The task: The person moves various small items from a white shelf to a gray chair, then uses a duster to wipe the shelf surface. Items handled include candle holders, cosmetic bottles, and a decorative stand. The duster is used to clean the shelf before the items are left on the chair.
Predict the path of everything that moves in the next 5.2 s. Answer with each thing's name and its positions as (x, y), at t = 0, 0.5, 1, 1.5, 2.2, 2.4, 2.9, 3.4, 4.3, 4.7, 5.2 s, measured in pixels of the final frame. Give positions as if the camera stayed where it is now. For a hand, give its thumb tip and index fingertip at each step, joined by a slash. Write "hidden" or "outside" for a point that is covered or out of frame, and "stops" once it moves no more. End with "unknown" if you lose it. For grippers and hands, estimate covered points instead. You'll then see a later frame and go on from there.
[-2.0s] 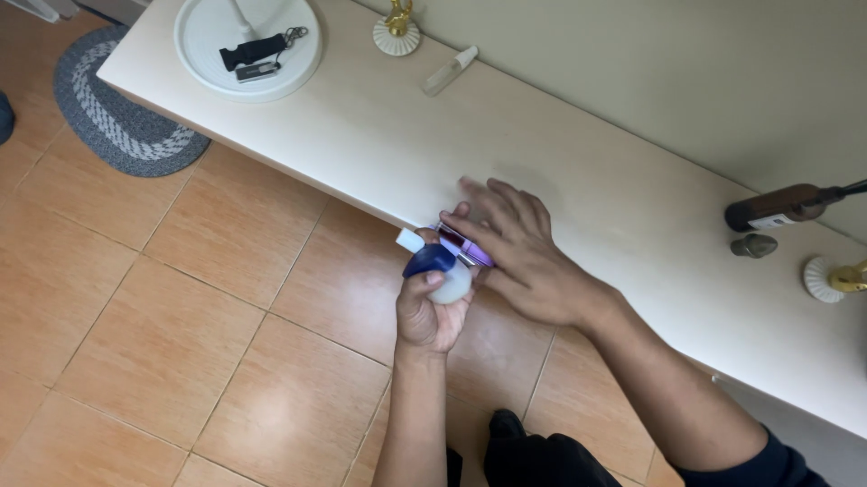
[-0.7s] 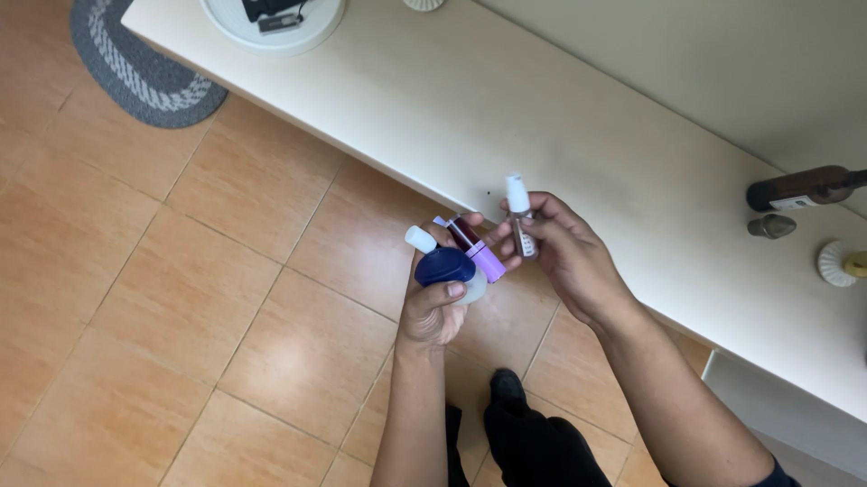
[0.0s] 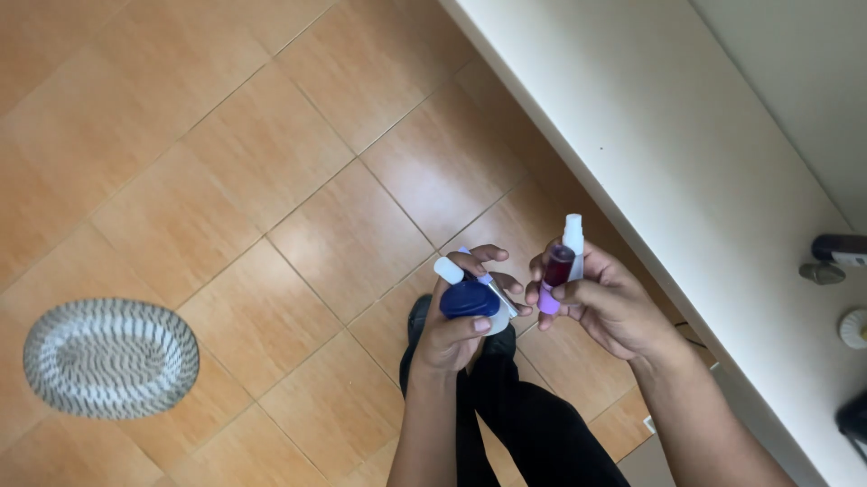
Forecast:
clear spray bottle with white cap: (573, 248) (428, 346) (253, 412) outside outside outside outside outside outside outside outside
jar with dark blue lid: (474, 304) (370, 424) (228, 468) outside outside outside outside outside outside outside outside
dark red lip tint with purple cap: (554, 277) (440, 377) (282, 431) outside outside outside outside outside outside outside outside
slim lavender cosmetic tube: (477, 271) (355, 362) (248, 409) outside outside outside outside outside outside outside outside
small cosmetic bottle with white cap: (450, 271) (335, 394) (190, 444) outside outside outside outside outside outside outside outside
left hand: (487, 323)/(484, 273) (389, 448)/(373, 384) outside/(224, 408) outside outside outside outside outside outside outside outside
right hand: (555, 289)/(542, 262) (417, 374)/(416, 362) (267, 430)/(273, 404) outside outside outside outside outside outside outside outside

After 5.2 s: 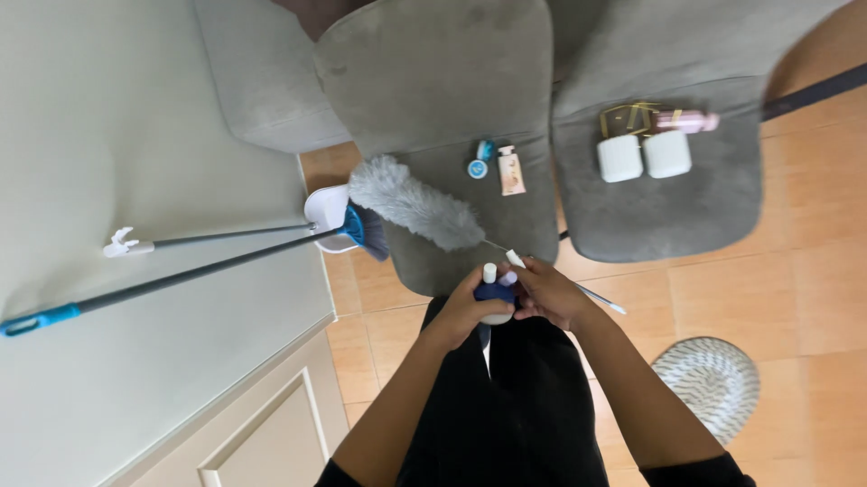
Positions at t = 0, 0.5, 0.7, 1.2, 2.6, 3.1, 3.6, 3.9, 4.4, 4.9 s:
clear spray bottle with white cap: (518, 262) (477, 174) (472, 161) (467, 151) hidden hidden hidden hidden hidden hidden
jar with dark blue lid: (494, 302) (455, 185) (450, 179) (448, 170) hidden hidden hidden hidden hidden hidden
dark red lip tint with purple cap: (483, 252) (468, 173) (456, 158) (460, 155) hidden hidden hidden hidden hidden hidden
slim lavender cosmetic tube: (508, 279) (463, 158) (452, 152) (445, 148) hidden hidden hidden hidden hidden hidden
small cosmetic bottle with white cap: (489, 273) (450, 163) (443, 158) (453, 154) hidden hidden hidden hidden hidden hidden
left hand: (507, 309)/(510, 273) (466, 181)/(461, 163) (457, 173)/(451, 159) (445, 178)/(442, 158) outside outside outside outside outside outside
right hand: (509, 269)/(501, 272) (470, 193)/(472, 178) (467, 172)/(472, 160) (465, 192)/(465, 172) outside outside outside outside outside outside

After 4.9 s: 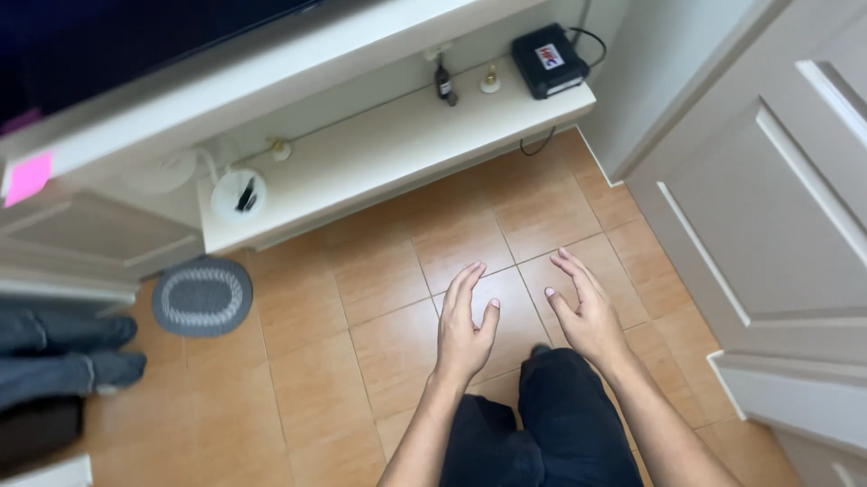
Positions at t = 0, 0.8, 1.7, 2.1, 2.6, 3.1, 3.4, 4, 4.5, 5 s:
gold figurine on white ribbed base: (490, 81) (490, 81) (468, 165) (432, 191) (417, 185) (401, 217) (343, 252) (288, 282) (292, 276) (294, 271)
gold figurine on white ribbed base: (279, 149) (279, 149) (279, 149) (279, 149) (279, 149) (279, 149) (279, 149) (279, 149) (277, 161) (296, 244)
acorn-shaped metal ornament: (451, 97) (451, 97) (451, 97) (451, 97) (452, 132) (406, 205) (347, 240) (293, 272) (294, 268) (298, 264)
left hand: (493, 301)/(480, 266) (499, 125)/(497, 110) (461, 153)/(466, 154) (429, 184)/(428, 182) (407, 178)/(415, 173) (404, 206)/(402, 207) (343, 240)/(342, 236) (289, 270)/(285, 268) (289, 266)/(288, 264) (290, 264)/(293, 258)
right hand: (548, 290)/(553, 258) (533, 187)/(541, 173) (499, 167)/(501, 156) (447, 100)/(462, 86) (455, 122)/(443, 127) (398, 196)/(395, 200) (337, 226)/(333, 230) (274, 163)/(265, 145) (270, 171)/(261, 151) (285, 247)/(278, 235)

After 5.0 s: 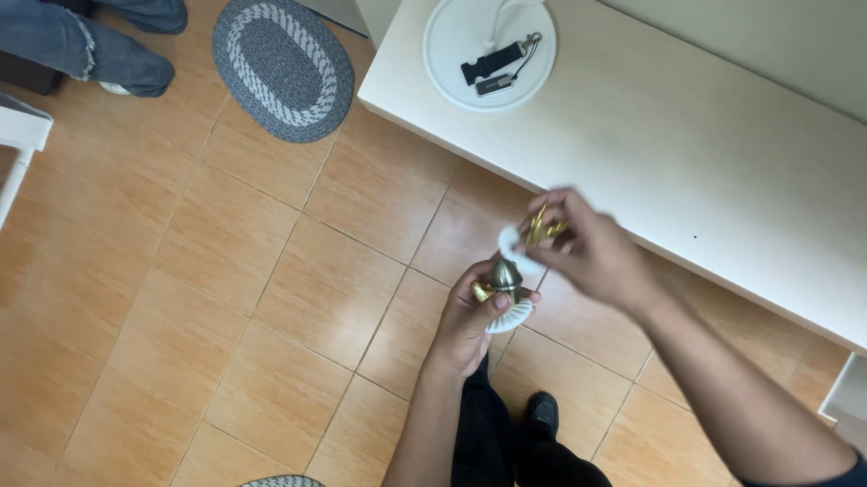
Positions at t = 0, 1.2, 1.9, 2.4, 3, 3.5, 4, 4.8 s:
gold figurine on white ribbed base: (501, 307) outside outside outside outside outside outside outside
gold figurine on white ribbed base: (531, 239) outside outside outside outside outside outside outside
acorn-shaped metal ornament: (505, 276) outside outside outside outside outside outside hidden
left hand: (511, 295)/(511, 267) outside outside outside outside outside outside outside
right hand: (526, 250)/(531, 213) outside outside outside outside outside outside outside

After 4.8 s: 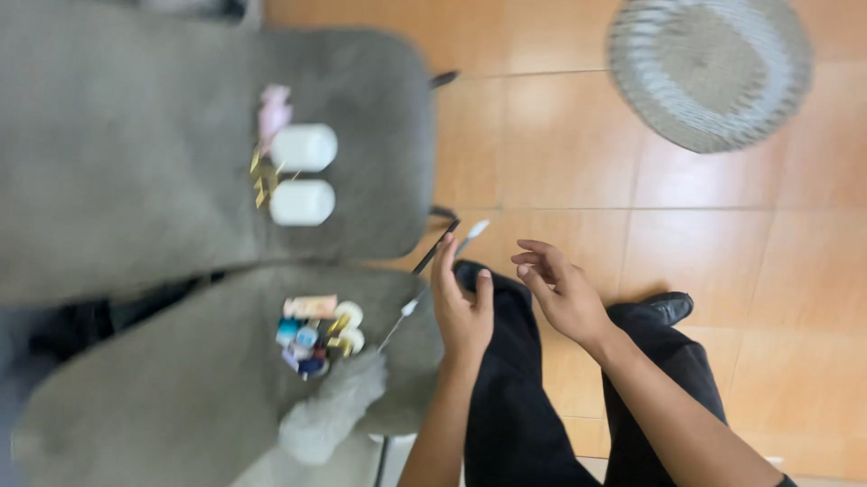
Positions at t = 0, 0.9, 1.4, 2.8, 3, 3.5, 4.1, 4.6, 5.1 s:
left hand: (483, 272)/(451, 241) outside outside outside outside unknown
right hand: (525, 270)/(523, 244) outside outside outside outside unknown

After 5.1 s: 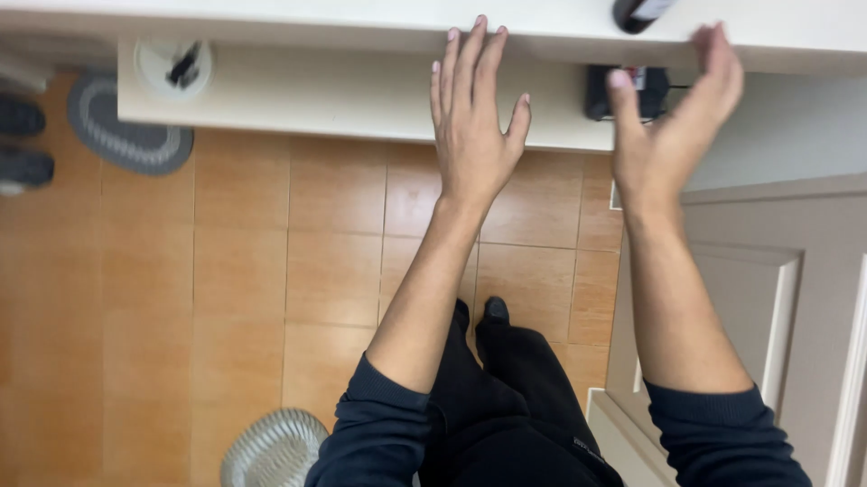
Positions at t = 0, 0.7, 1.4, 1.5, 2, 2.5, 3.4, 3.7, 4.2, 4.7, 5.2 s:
fluffy gray duster: hidden hidden hidden hidden hidden outside outside outside outside outside (274, 439)
left hand: (519, 94)/(496, 31) (365, 216)/(340, 193) (254, 477)/outside outside outside outside outside outside outside outside outside
right hand: (616, 93)/(711, 40) (377, 211)/(372, 192) (244, 473)/(222, 463) outside outside outside outside outside outside outside outside

